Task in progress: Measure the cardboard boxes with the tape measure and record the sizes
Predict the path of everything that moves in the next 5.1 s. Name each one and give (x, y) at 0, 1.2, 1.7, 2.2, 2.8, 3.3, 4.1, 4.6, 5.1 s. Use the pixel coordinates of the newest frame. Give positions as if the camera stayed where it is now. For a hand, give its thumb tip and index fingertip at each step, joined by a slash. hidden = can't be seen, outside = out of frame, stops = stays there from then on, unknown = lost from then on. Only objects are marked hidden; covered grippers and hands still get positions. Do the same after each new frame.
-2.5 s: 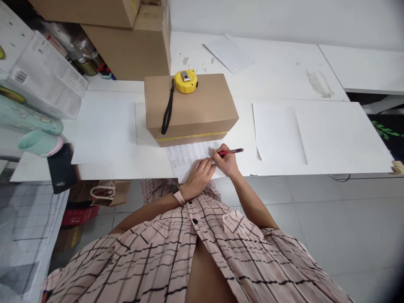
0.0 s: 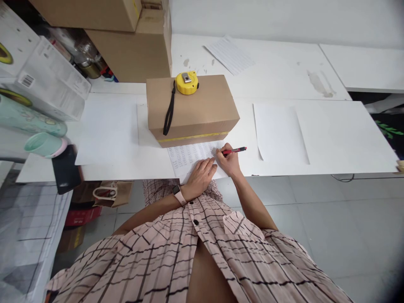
yellow tape measure: (187, 82) (187, 82) (188, 81) (203, 145) (98, 96) (128, 95) (201, 171) (200, 171) (150, 141)
red and black pen: (233, 151) (239, 157) (224, 154) stops
left hand: (211, 174)/(215, 167) (211, 178)/(213, 168) (193, 92)/(190, 67) (216, 152)/(209, 125) (95, 82)/(97, 86) (127, 81)/(128, 84) (209, 176)/(209, 159) (206, 174)/(207, 164) (150, 137)/(149, 127)
right hand: (217, 150)/(223, 155) (232, 154)/(229, 144) (235, 149)/(230, 141) (236, 143)/(222, 136) (235, 85)/(240, 86) (226, 90)/(229, 103) (192, 63)/(195, 76) (190, 62)/(197, 77) (228, 99)/(225, 90)

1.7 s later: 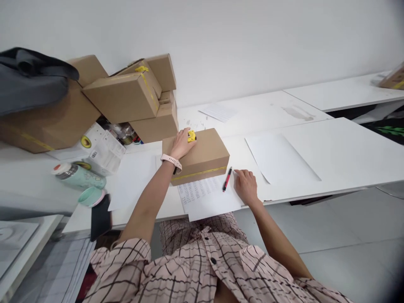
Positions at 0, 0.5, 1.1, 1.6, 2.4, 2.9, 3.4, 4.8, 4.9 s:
yellow tape measure: (191, 136) (206, 175) (136, 155) (153, 151) (210, 200) (209, 201) (167, 179) (211, 197) (210, 197)
cardboard box with yellow tape: (197, 155) (197, 155) (197, 155) (197, 155) (197, 155) (197, 155) (193, 156) (187, 143) (187, 143)
left hand: (195, 141)/(191, 128) (215, 179)/(208, 161) (136, 147)/(136, 150) (153, 143)/(153, 144) (211, 196)/(213, 187) (210, 196)/(212, 191) (167, 176)/(166, 169) (218, 203)/(211, 192) (217, 202)/(211, 192)
right hand: (240, 178)/(234, 171) (228, 169)/(219, 167) (223, 132)/(226, 131) (217, 135)/(222, 143) (192, 125)/(195, 131) (190, 125)/(196, 131) (217, 142)/(215, 136) (188, 115)/(199, 124) (188, 115)/(199, 124)

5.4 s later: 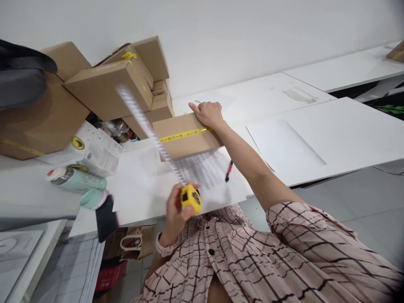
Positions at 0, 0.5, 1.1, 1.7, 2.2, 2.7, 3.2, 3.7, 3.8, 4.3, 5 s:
yellow tape measure: (191, 199) (174, 192) (168, 187) (199, 215) (160, 129) (191, 134) stops
cardboard box with yellow tape: (187, 136) (196, 152) (189, 148) stops
red and black pen: (229, 170) (229, 170) (229, 170) (229, 170) (232, 170) (236, 172) (239, 184) (210, 194) stops
left hand: (193, 200)/(188, 183) (177, 190)/(170, 183) (174, 186)/(163, 180) (204, 226)/(202, 202) (173, 143)/(158, 120) (194, 145)/(192, 129) (204, 209)/(201, 200) (201, 207)/(202, 203) stops
right hand: (191, 103)/(199, 112) (226, 141)/(222, 138) (222, 135)/(220, 135) (226, 180)/(222, 187) (231, 165)/(236, 164) (237, 166)/(234, 163) (231, 178)/(230, 183) (199, 194)/(203, 195) (198, 195)/(205, 197) (198, 194)/(206, 199) (199, 193)/(207, 199)

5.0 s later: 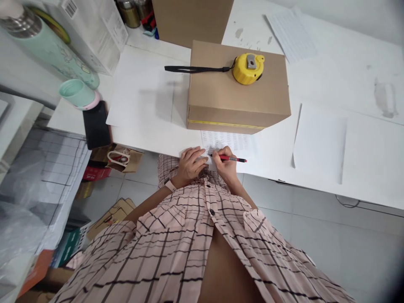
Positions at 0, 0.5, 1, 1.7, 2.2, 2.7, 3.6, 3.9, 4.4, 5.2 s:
yellow tape measure: (248, 68) (248, 68) (248, 68) (248, 68) (248, 68) (248, 68) (264, 109) (252, 113) (148, 37) (174, 48)
red and black pen: (229, 158) (231, 158) (232, 157) (233, 157) (232, 157) (274, 149) (294, 149) stops
left hand: (207, 163)/(208, 161) (206, 163)/(207, 160) (206, 164)/(207, 160) (207, 163)/(207, 160) (207, 163)/(207, 160) (208, 162)/(209, 159) (282, 110)/(273, 81) (268, 117)/(260, 85) (150, 24)/(142, 27) (177, 29)/(172, 44)
right hand: (214, 151)/(219, 160) (215, 150)/(220, 160) (216, 150)/(221, 159) (217, 150)/(222, 158) (216, 150)/(222, 159) (268, 149)/(270, 138) (309, 129)/(289, 119) (316, 112)/(286, 108) (302, 70)/(309, 72) (286, 70)/(285, 87)

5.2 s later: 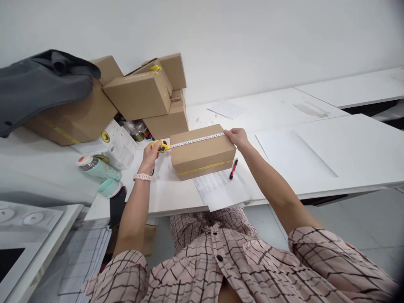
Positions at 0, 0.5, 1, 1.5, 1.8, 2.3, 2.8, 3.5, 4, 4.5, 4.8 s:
yellow tape measure: (162, 146) (223, 194) (220, 195) (178, 180) (167, 159) (218, 196) (224, 202) (178, 196) (181, 189) (183, 191) (213, 222)
cardboard box with yellow tape: (202, 151) (202, 151) (202, 151) (202, 151) (203, 149) (195, 144) (194, 144) (195, 145) (207, 155) (203, 148) (203, 148)
left hand: (161, 141)/(161, 145) (226, 190)/(225, 181) (223, 185)/(224, 183) (180, 176)/(174, 173) (168, 154)/(165, 150) (223, 192)/(219, 184) (231, 203)/(224, 193) (184, 198)/(175, 182) (185, 187)/(178, 180) (193, 194)/(183, 182) (219, 235)/(219, 213)
right hand: (224, 131)/(229, 137) (199, 122)/(202, 127) (195, 130)/(201, 131) (239, 130)/(230, 129) (220, 118)/(221, 123) (207, 111)/(206, 124) (202, 115)/(205, 123) (204, 113)/(205, 122) (239, 133)/(233, 129) (240, 137)/(236, 129) (264, 149)/(244, 150)

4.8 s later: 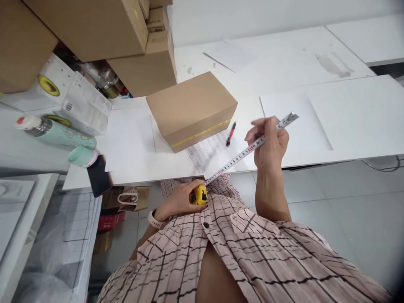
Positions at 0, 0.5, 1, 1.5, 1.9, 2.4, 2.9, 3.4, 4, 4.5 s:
yellow tape measure: (199, 195) (174, 173) (185, 92) stops
red and black pen: (231, 134) (231, 134) (233, 135) (240, 136) (216, 159) (213, 156) stops
left hand: (205, 205)/(207, 184) (189, 189)/(179, 158) (187, 103)/(189, 75) (190, 105)/(191, 86) (184, 112)/(189, 93) (204, 178)/(205, 166) (201, 174)/(206, 168) stops
right hand: (275, 115)/(246, 115) (227, 155)/(230, 166) (227, 130)/(234, 123) (241, 144)/(241, 137) (210, 150)/(207, 149) (203, 157)/(210, 160) (203, 159)/(211, 163) stops

